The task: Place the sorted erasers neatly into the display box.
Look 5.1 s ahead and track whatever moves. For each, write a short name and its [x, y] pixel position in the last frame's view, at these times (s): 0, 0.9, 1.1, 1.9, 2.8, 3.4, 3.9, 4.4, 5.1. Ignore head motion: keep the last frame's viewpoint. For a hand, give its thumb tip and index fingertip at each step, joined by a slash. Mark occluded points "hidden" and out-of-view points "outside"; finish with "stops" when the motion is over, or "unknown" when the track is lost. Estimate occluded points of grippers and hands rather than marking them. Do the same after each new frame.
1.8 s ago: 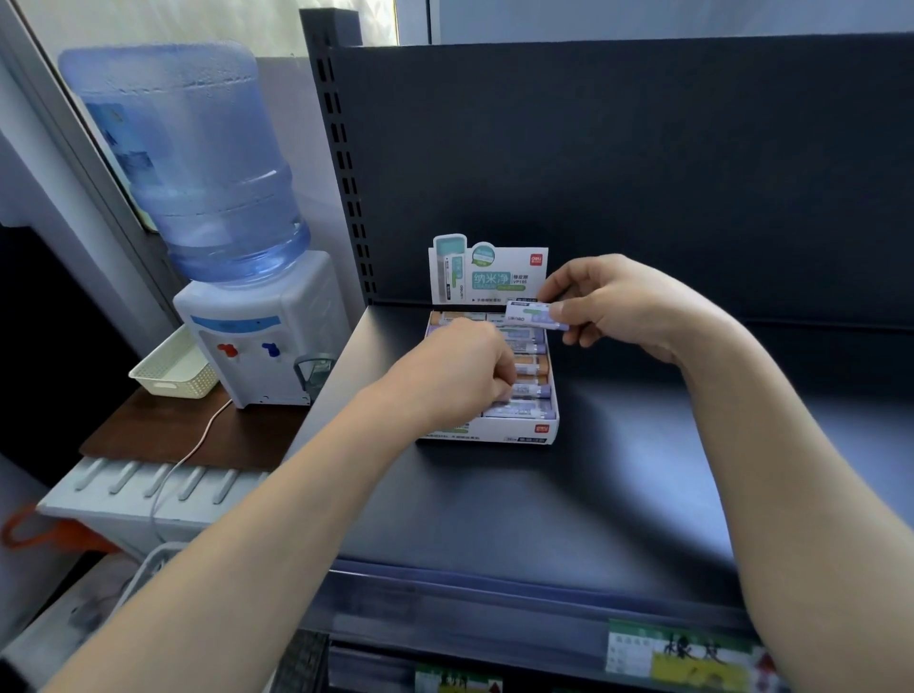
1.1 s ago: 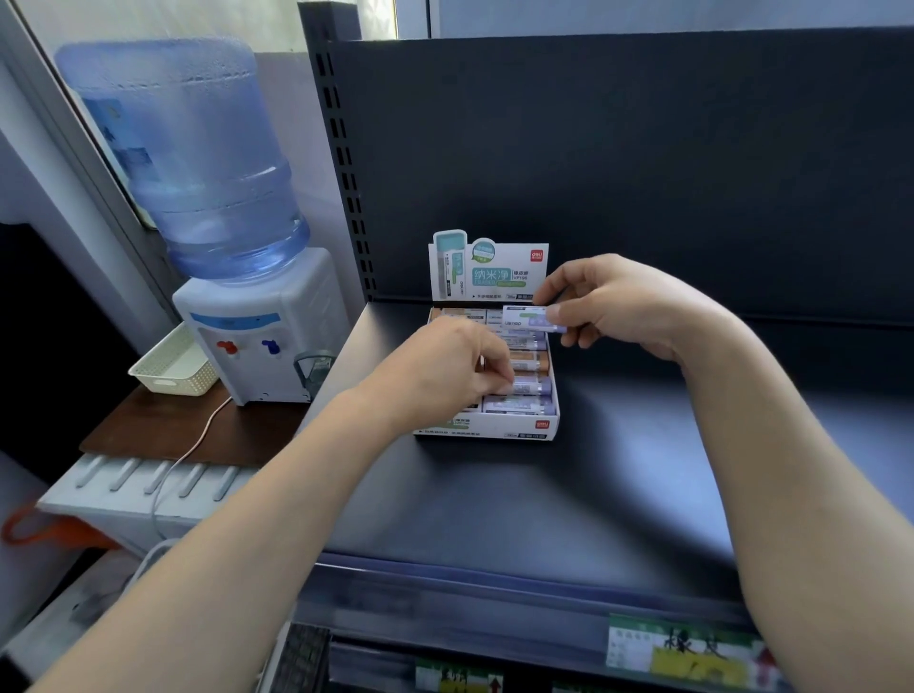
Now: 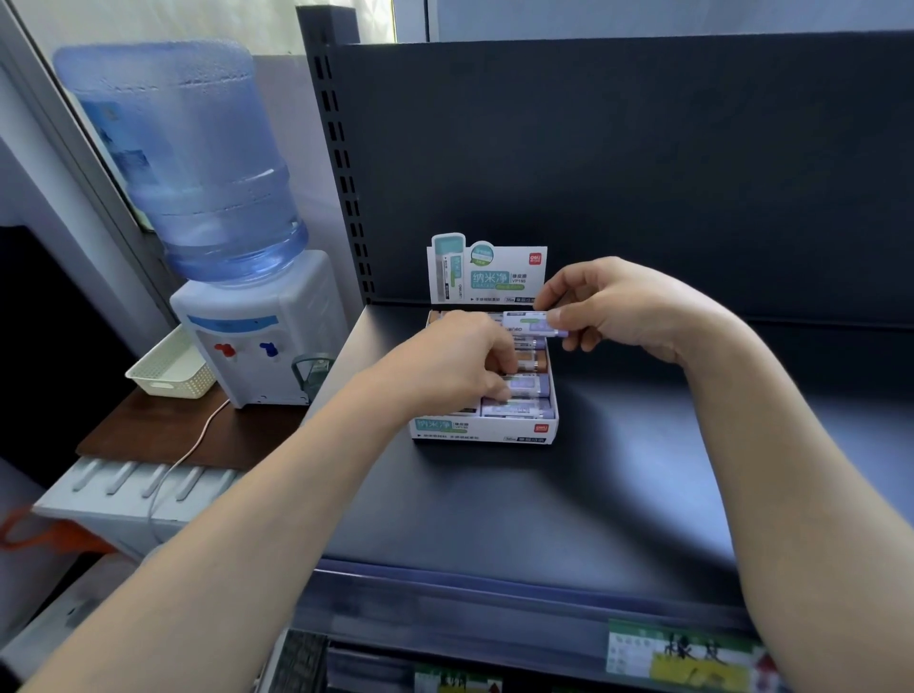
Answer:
purple-sleeved eraser: [533, 324] [547, 308] [549, 307] [548, 309] [545, 307] [546, 307] [517, 343] stops
left hand: [509, 387]/[513, 374] [489, 338]/[498, 335] [494, 339]/[498, 331] [505, 347]/[511, 336] [511, 397]/[509, 383] [497, 354]/[507, 355] [495, 353]/[489, 357] [499, 354]/[499, 354] [501, 353]/[501, 354]
right hand: [547, 321]/[538, 317] [565, 306]/[552, 302] [567, 305]/[555, 301] [566, 304]/[555, 301] [563, 301]/[554, 299] [564, 303]/[553, 302] [526, 337]/[526, 335] stops

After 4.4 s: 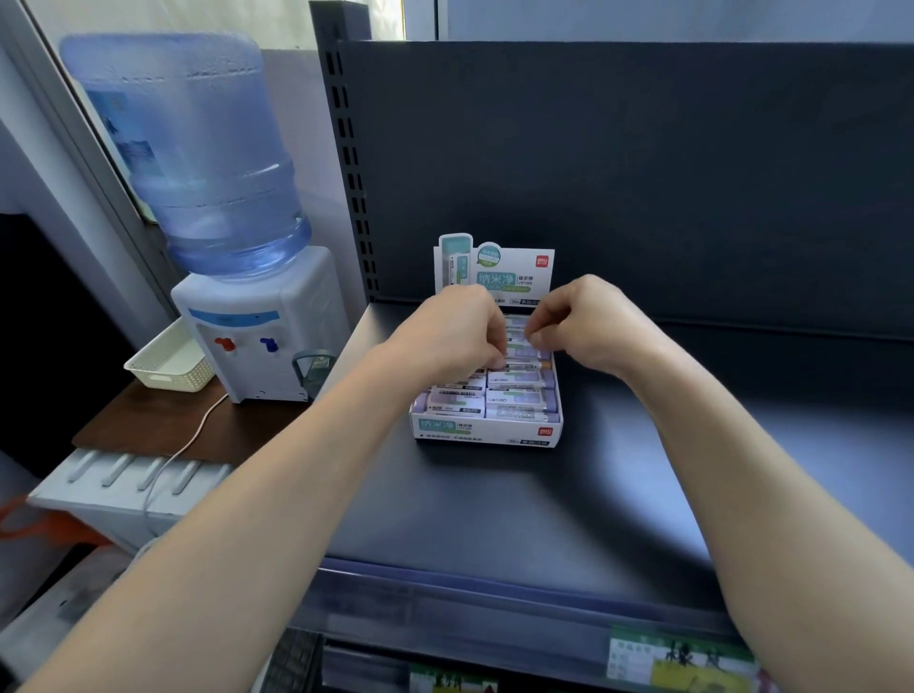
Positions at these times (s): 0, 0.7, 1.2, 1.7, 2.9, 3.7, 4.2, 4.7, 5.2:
purple-sleeved eraser: [526, 350] [525, 344] [532, 332] [536, 327] [518, 335] hidden hidden hidden hidden
orange-sleeved eraser: [524, 366] [524, 366] [524, 366] [520, 354] [507, 352] [515, 356] [515, 355] [526, 335] [529, 339]
left hand: [503, 356]/[503, 356] [505, 354]/[506, 356] [496, 347]/[502, 350] [504, 339]/[503, 340] [489, 335]/[496, 342] [511, 349]/[510, 349] [487, 352]/[488, 347] [493, 362]/[510, 367] [507, 361]/[488, 387]
right hand: [535, 341]/[526, 340] [533, 341]/[529, 336] [554, 319]/[542, 326] [566, 314]/[553, 321] [546, 340]/[535, 333] [522, 366]/[529, 359] [524, 361]/[536, 356] [539, 344]/[547, 341] [541, 345]/[549, 345]

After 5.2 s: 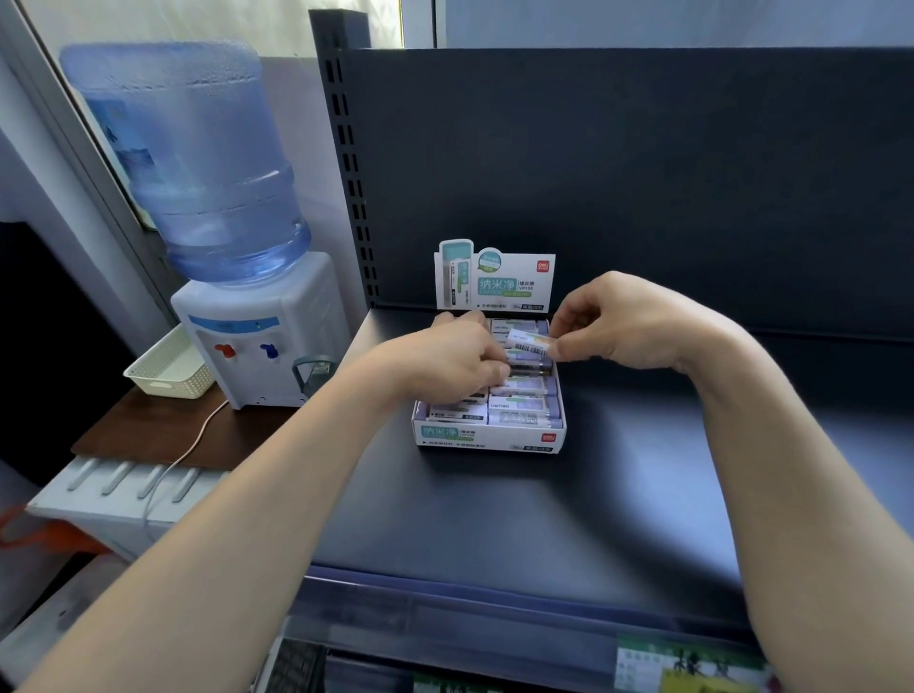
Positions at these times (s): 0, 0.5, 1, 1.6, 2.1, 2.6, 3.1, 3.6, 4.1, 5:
orange-sleeved eraser: [531, 344] [522, 354] [518, 364] [517, 364] [526, 368] stops
left hand: [509, 367]/[491, 393] [484, 345]/[503, 355] [489, 353]/[501, 349] [505, 385]/[494, 356] [508, 370]/[509, 355] [508, 367]/[508, 352] [477, 314]/[489, 310] [472, 317]/[483, 316] [494, 319]/[505, 319] [466, 333]/[471, 326]
right hand: [543, 351]/[552, 350] [535, 369]/[541, 364] [531, 373]/[533, 357] [533, 374]/[533, 357] [538, 367]/[531, 359] [544, 341]/[533, 338] [538, 311]/[532, 303] [532, 317]/[533, 318] [531, 323]/[529, 323] [509, 353]/[523, 347]

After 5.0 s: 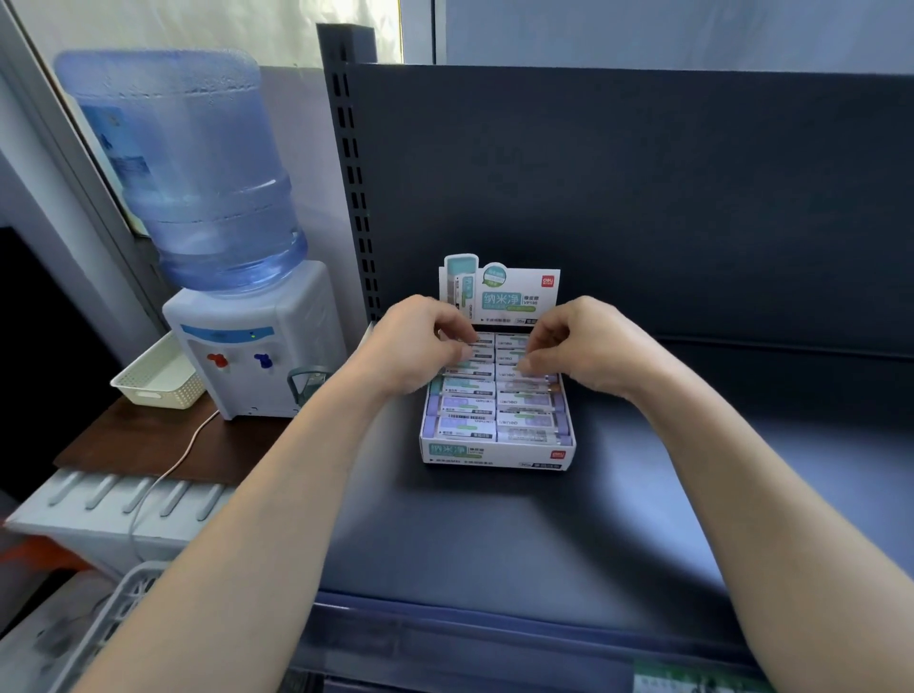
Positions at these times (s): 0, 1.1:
left hand: [471, 349]/[476, 341] [463, 405]/[452, 376]
right hand: [516, 369]/[529, 363] [517, 396]/[525, 389]

